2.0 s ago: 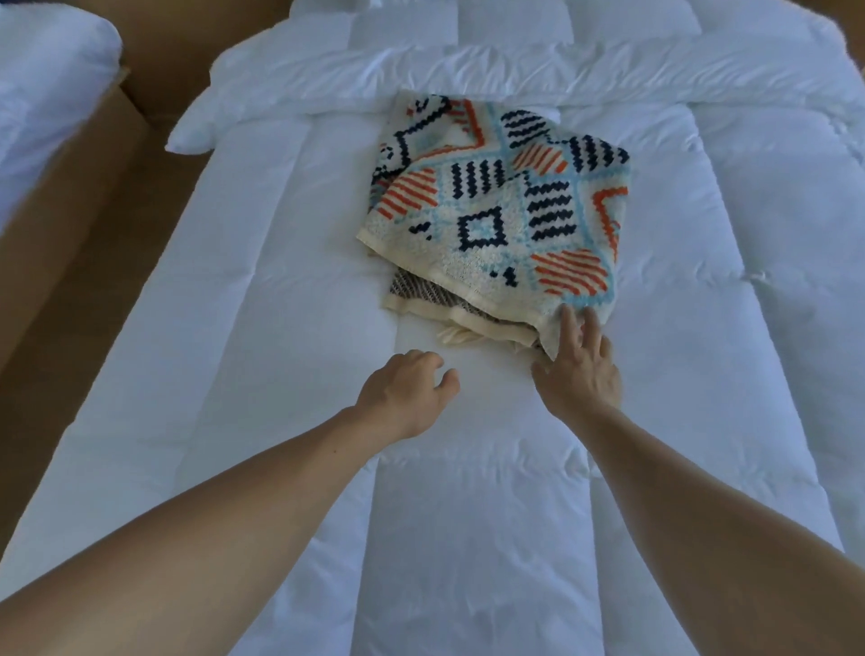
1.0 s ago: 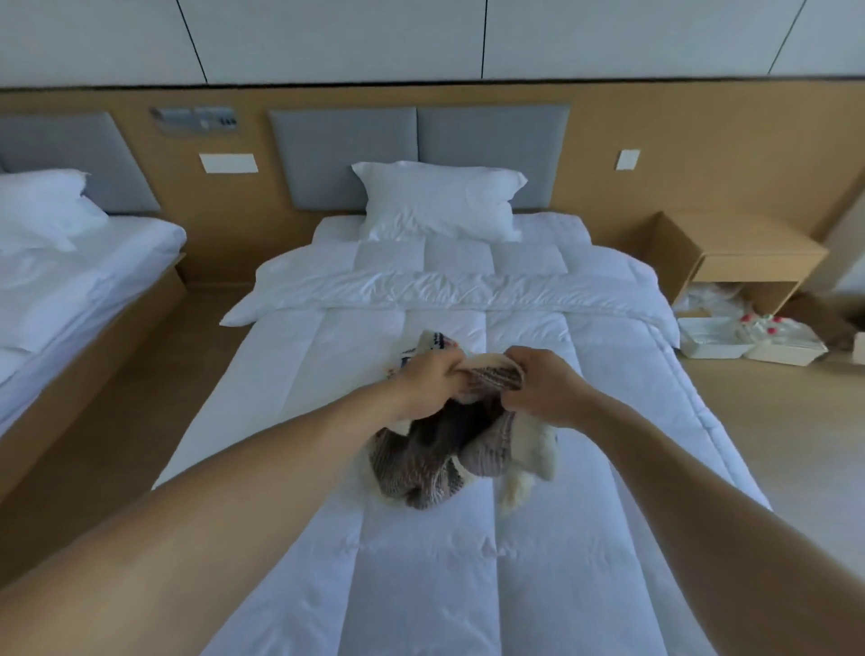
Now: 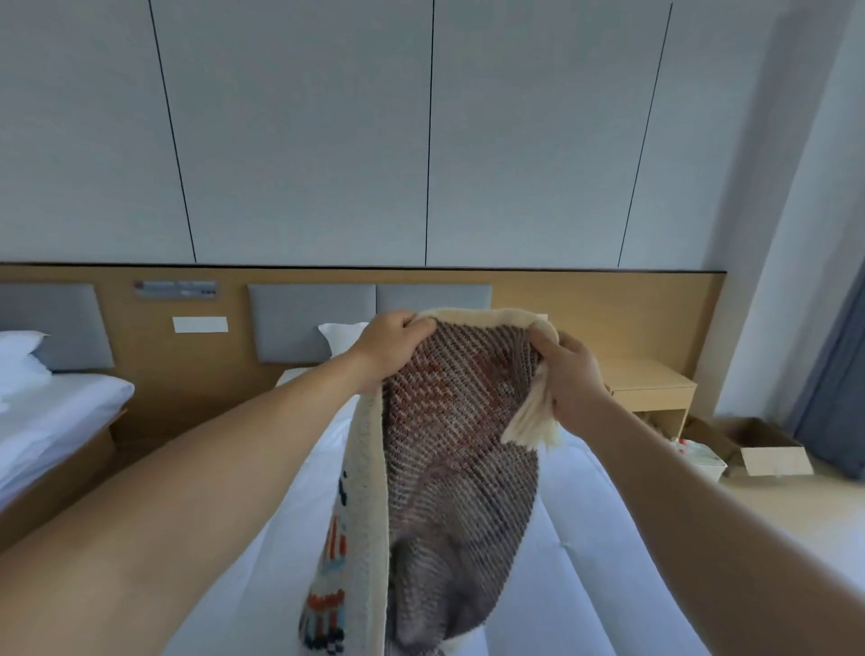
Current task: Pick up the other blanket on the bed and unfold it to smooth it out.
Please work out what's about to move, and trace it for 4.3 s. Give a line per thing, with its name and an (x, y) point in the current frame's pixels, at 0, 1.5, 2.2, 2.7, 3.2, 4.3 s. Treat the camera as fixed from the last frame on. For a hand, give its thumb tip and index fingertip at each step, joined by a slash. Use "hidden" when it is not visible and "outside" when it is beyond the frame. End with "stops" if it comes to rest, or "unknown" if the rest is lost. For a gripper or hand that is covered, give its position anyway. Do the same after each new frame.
patterned knit blanket with tassels: (439, 480) (456, 554) (443, 550) (426, 510) (411, 481) (437, 491)
left hand: (437, 319)/(425, 338) (448, 427)/(443, 426) (458, 367)/(462, 387) (424, 297)/(426, 306) (330, 321)/(331, 337) (433, 311)/(431, 323)
right hand: (530, 327)/(521, 334) (475, 376)/(487, 388) (470, 373)/(481, 359) (436, 445)/(453, 430) (505, 386)/(505, 400) (448, 373)/(459, 388)

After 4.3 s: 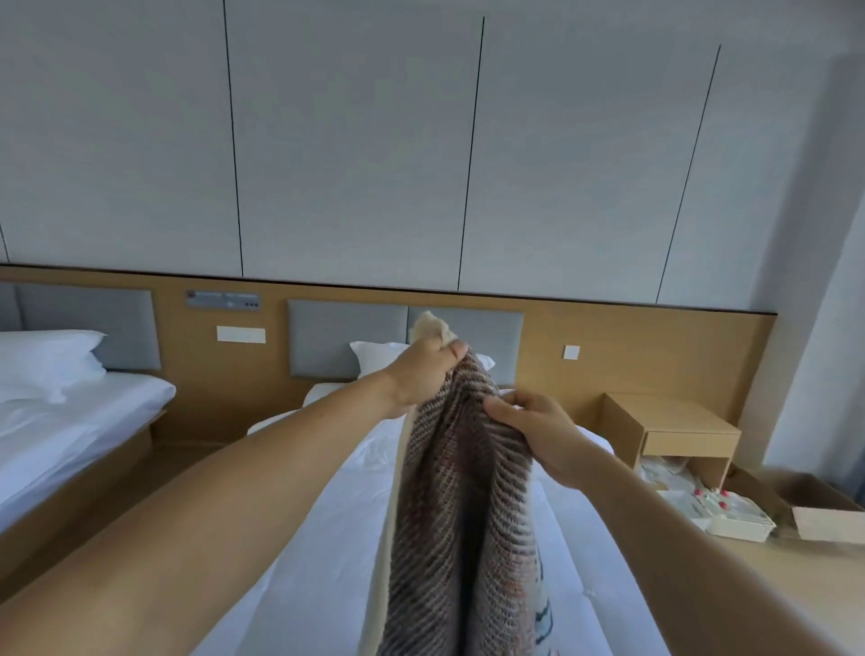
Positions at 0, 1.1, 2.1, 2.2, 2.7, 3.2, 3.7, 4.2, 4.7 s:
patterned knit blanket with tassels: (459, 521) (463, 543) (481, 555) (487, 563) (494, 559) (488, 539) (519, 559) (495, 560) (514, 559)
left hand: (466, 341)/(464, 353) (469, 368)/(485, 382) (440, 380)/(443, 397) (463, 389)/(466, 403) (485, 395)/(497, 412) (431, 347)/(441, 358) (506, 401)/(513, 401) (477, 392)/(482, 395) (483, 392)/(493, 411)
right hand: (478, 403)/(487, 418) (470, 372)/(467, 388) (523, 445)/(520, 456) (511, 433)/(513, 446) (493, 401)/(500, 415) (555, 447)/(544, 456) (524, 405)/(525, 425) (557, 401)/(557, 415) (508, 430)/(513, 444)

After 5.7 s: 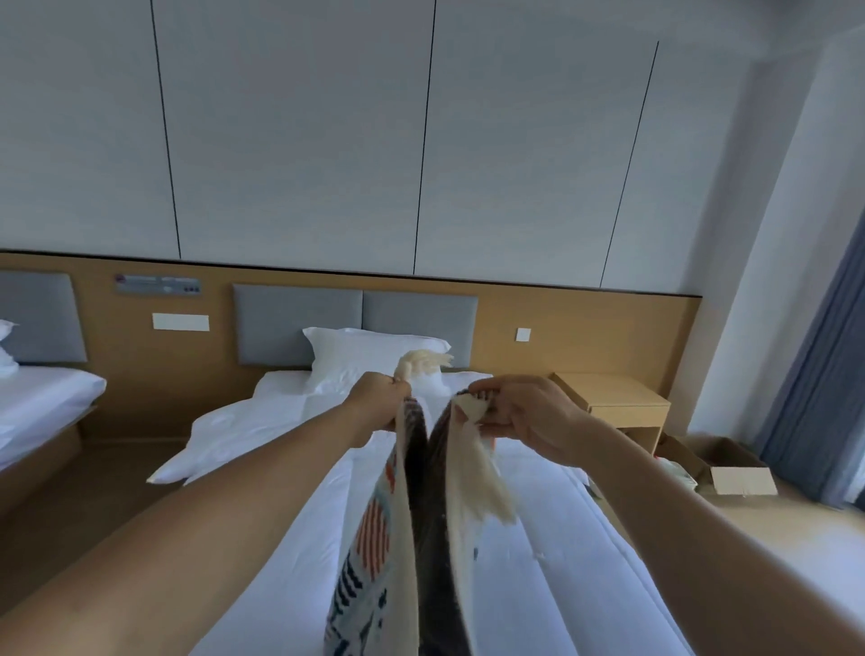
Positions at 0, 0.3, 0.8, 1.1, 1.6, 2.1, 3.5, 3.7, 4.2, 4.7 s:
patterned knit blanket with tassels: (416, 541) (426, 544) (429, 540) (428, 541) (432, 528) (431, 506) (423, 501) (423, 496) (419, 466) (481, 456)
left hand: (407, 386)/(409, 405) (423, 378)/(432, 387) (424, 384)/(450, 396) (434, 407)/(453, 403) (428, 377)/(440, 379) (421, 327)/(431, 332) (410, 290)/(416, 287) (409, 278)/(416, 277) (384, 259)/(393, 259) (332, 293)/(330, 292)
right hand: (492, 405)/(467, 399) (446, 435)/(457, 439) (423, 383)/(429, 396) (417, 380)/(438, 390) (431, 390)/(443, 383) (446, 384)/(432, 391) (453, 423)/(455, 406) (462, 436)/(453, 417) (492, 409)/(494, 434) (514, 316)/(507, 313)

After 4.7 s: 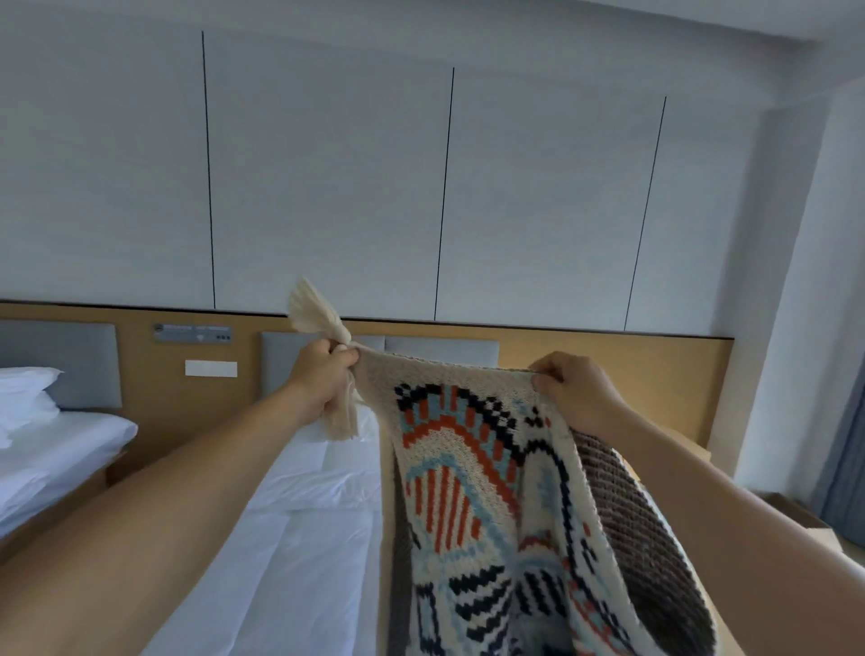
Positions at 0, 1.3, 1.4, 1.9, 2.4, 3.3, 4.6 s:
patterned knit blanket with tassels: (507, 521) (482, 542) (481, 542) (479, 539) (475, 531) (485, 540) (462, 546)
left hand: (357, 350)/(356, 349) (344, 464)/(338, 464) (351, 455)/(342, 455) (365, 405)/(392, 416) (381, 400)/(378, 404) (413, 411)/(377, 427) (477, 381)/(464, 394)
right hand: (537, 373)/(529, 369) (520, 401)/(510, 399) (524, 401)/(514, 397) (552, 404)/(541, 401) (551, 415)/(543, 416) (554, 408)/(546, 408) (525, 463)/(526, 441)

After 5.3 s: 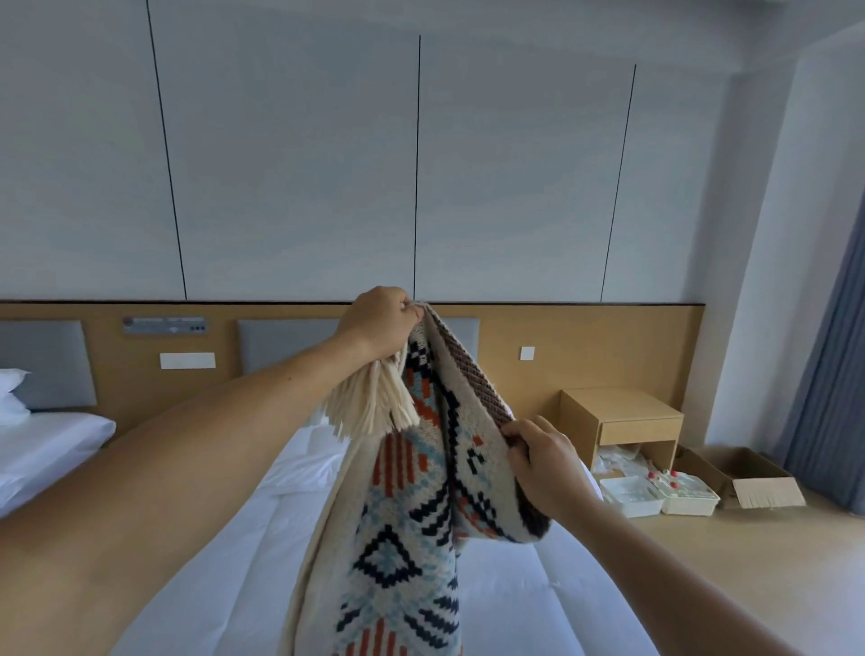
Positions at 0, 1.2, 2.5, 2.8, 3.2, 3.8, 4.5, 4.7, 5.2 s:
patterned knit blanket with tassels: (412, 500) (414, 490) (477, 539) (474, 557) (466, 567) (456, 547) (426, 486) (421, 491) (410, 493)
left hand: (418, 301)/(399, 323) (341, 326)/(324, 349) (387, 434)/(375, 422) (482, 439)/(480, 438) (473, 461)/(484, 461) (452, 469)/(475, 448) (415, 332)/(440, 323) (400, 340)/(430, 329) (383, 347)/(409, 343)
right hand: (515, 441)/(501, 433) (562, 396)/(576, 405) (624, 479)/(615, 478) (525, 486)/(505, 468) (468, 465)/(470, 460) (470, 424)/(470, 432) (554, 435)/(546, 440) (545, 460)/(539, 459) (523, 465)/(528, 471)

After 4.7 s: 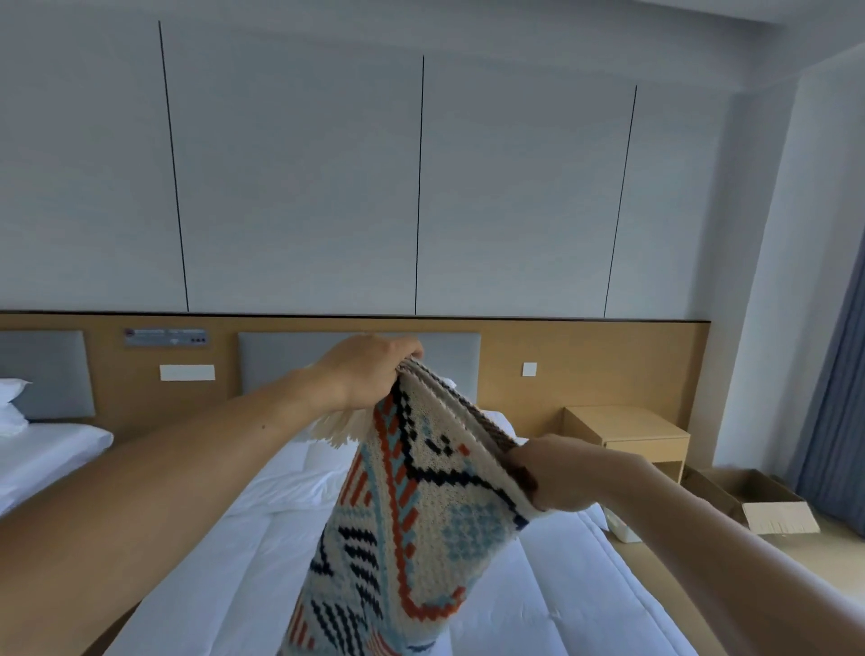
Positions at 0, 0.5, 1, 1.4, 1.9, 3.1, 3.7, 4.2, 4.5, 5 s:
patterned knit blanket with tassels: (406, 521) (394, 522) (387, 535) (392, 523) (379, 516) (403, 523) (490, 536) (715, 545) outside outside
left hand: (388, 360)/(419, 348) (370, 367)/(398, 362) (332, 394)/(358, 401) (318, 386)/(335, 394) (333, 363)/(357, 369) (339, 362)/(360, 371) (412, 370)/(423, 379) (624, 359)/(639, 368) (753, 340)/(771, 343) (683, 417)/(699, 420)
right hand: (537, 489)/(530, 488) (513, 494)/(518, 501) (455, 438)/(465, 438) (464, 432)/(475, 434) (481, 480)/(482, 441) (503, 436)/(522, 426) (593, 413)/(616, 418) outside outside outside

